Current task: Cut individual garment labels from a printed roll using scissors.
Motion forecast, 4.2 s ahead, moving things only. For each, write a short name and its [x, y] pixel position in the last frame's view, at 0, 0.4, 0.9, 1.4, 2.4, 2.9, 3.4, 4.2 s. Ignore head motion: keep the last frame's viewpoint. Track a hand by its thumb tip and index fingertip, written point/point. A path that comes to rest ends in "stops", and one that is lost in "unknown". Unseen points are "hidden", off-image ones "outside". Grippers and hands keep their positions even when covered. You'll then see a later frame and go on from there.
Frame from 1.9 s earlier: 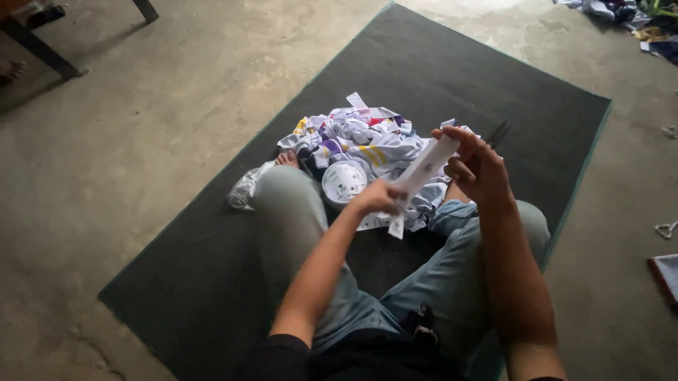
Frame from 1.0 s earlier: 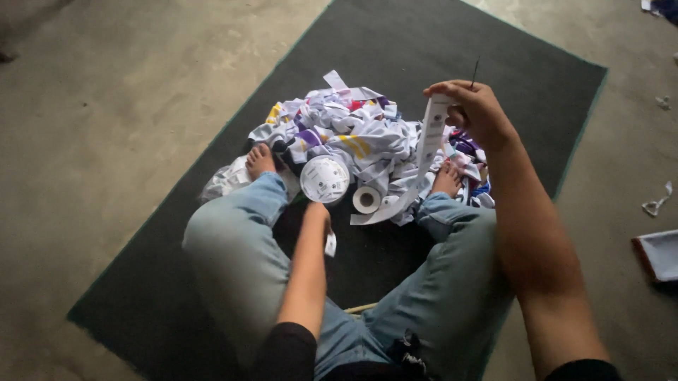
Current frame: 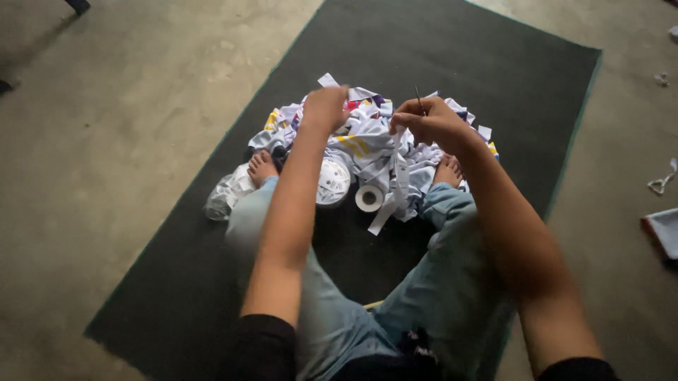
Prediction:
long white printed label strip: [400, 180] [389, 187] [384, 137] [373, 100] [367, 153] [376, 141] [389, 138] [411, 167]
black thread snips: [421, 105] [419, 119] [426, 135] [522, 92] [410, 110] [430, 100] [553, 88] [520, 99]
left hand: [348, 112]/[346, 101] [399, 162]/[396, 137] [360, 126]/[374, 111] [248, 101]/[250, 85] [370, 93]/[369, 95] [373, 150]/[365, 145] [293, 183]/[289, 174] [292, 183]/[284, 165]
right hand: [390, 116]/[390, 121] [391, 134]/[396, 142] [398, 153]/[401, 162] [487, 90]/[488, 108] [389, 117]/[373, 93] [411, 105]/[383, 100] [536, 79]/[497, 74] [492, 92]/[468, 102]

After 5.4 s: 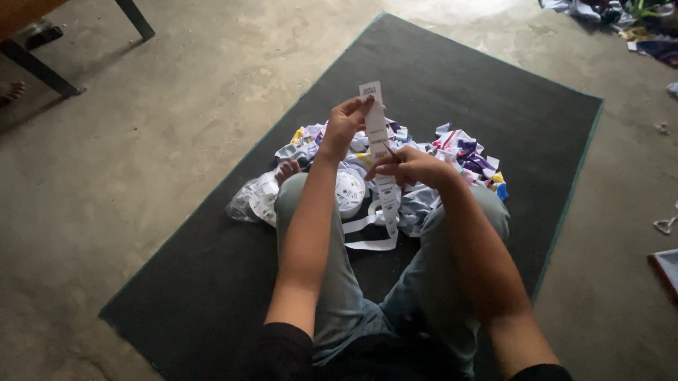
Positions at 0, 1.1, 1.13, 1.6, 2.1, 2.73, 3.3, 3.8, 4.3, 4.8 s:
long white printed label strip: [379, 143] [416, 156] [416, 156] [418, 157] [423, 164] [390, 187] [389, 178] [403, 175] [396, 180] [388, 178]
black thread snips: [393, 156] [469, 119] [471, 119] [480, 120] [476, 125] [443, 135] [434, 149] [460, 118] [448, 120] [435, 148]
left hand: [376, 99]/[379, 103] [410, 170]/[415, 165] [410, 169]/[414, 163] [410, 173]/[412, 150] [408, 192]/[422, 176] [404, 155]/[413, 135] [400, 154]/[401, 120] [416, 178]/[425, 146] [409, 166]/[416, 142] [398, 144]/[396, 108]
right hand: [375, 170]/[369, 173] [442, 122]/[444, 123] [444, 121]/[446, 122] [456, 125]/[457, 127] [453, 127]/[453, 128] [437, 145]/[438, 138] [428, 157]/[426, 157] [432, 131]/[445, 129] [428, 129]/[433, 130] [429, 150]/[432, 151]

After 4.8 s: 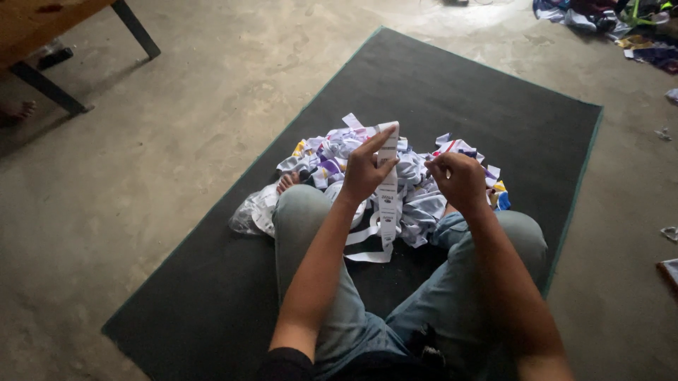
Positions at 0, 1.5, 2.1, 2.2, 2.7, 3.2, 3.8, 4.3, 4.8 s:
long white printed label strip: [388, 193] [405, 196] [400, 202] [398, 200] [402, 204] stops
black thread snips: [434, 162] [451, 151] [437, 166] [435, 168] [425, 172] [430, 170] [421, 173] stops
left hand: [397, 159]/[394, 124] [414, 194]/[424, 160] [409, 187]/[417, 146] [408, 185]/[412, 142] [410, 185]/[412, 140] [413, 171]/[416, 145] [414, 177]/[421, 153] stops
right hand: [429, 164]/[431, 166] [429, 156]/[432, 161] [430, 165]/[436, 168] [431, 169]/[437, 172] [423, 174]/[431, 179] [428, 174]/[431, 174] [420, 178]/[427, 178] stops

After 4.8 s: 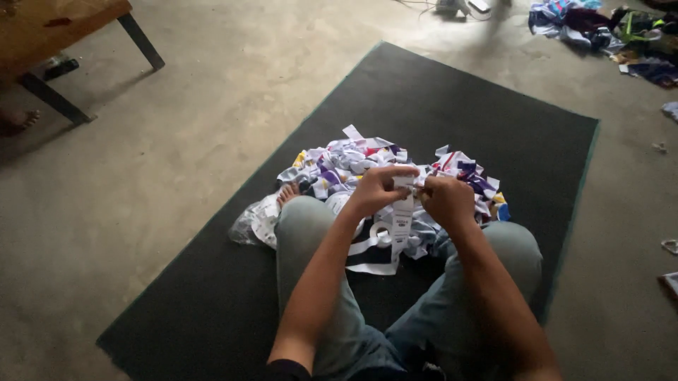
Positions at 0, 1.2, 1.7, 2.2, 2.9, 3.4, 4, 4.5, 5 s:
right hand: [421, 192]/[425, 191] [418, 182]/[425, 193] [418, 183]/[427, 196] [415, 186]/[427, 194] [416, 183]/[426, 194] [418, 183]/[427, 196] [415, 179]/[426, 200] stops

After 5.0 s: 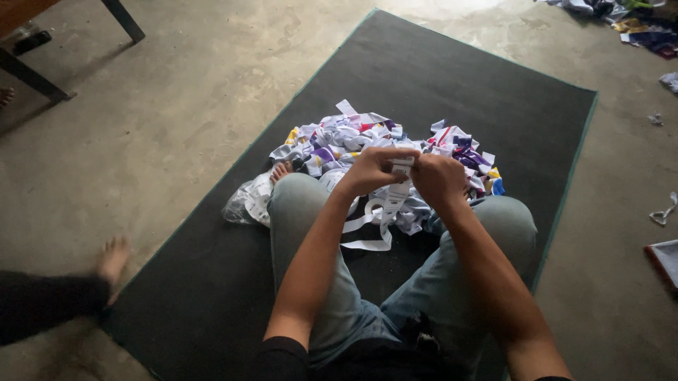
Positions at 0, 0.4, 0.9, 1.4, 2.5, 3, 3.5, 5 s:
long white printed label strip: [394, 198] [390, 191] [391, 176] [400, 170] [390, 149] [395, 164] [391, 162] [393, 169]
black thread snips: [414, 166] [426, 155] [420, 150] [424, 151] [412, 159] [417, 155] [425, 148] [428, 143]
cut white label piece: hidden [385, 136] [367, 140] hidden [333, 197] hidden hidden hidden
left hand: [408, 178]/[417, 149] [401, 162]/[403, 129] [369, 132]/[374, 123] [333, 225]/[328, 217] [328, 202]/[325, 199] [336, 143]/[334, 139] [395, 168]/[391, 152] [393, 162]/[392, 160]
right hand: [408, 153]/[421, 174] [407, 157]/[419, 166] [394, 162]/[403, 161] [398, 157]/[408, 155] [392, 162]/[394, 157] [395, 163]/[402, 158] [394, 155]/[398, 152] [394, 143]/[400, 141]

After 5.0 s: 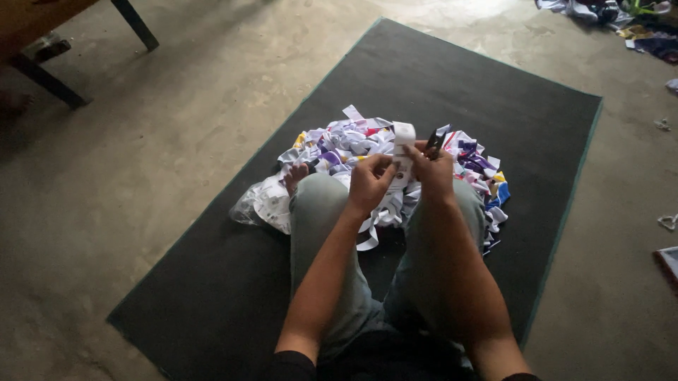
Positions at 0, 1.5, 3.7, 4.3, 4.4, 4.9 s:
long white printed label strip: [402, 169] [424, 171] [418, 177] [411, 181] [411, 182] [402, 190]
black thread snips: [435, 144] [470, 142] [453, 152] [448, 152] [445, 159] [441, 157]
left hand: [401, 163]/[400, 161] [413, 183]/[410, 184] unknown
right hand: [402, 144]/[408, 142] [437, 141]/[444, 141] [425, 155]/[428, 154] [420, 157]/[424, 154] [420, 156]/[424, 153] [412, 158]/[419, 158]

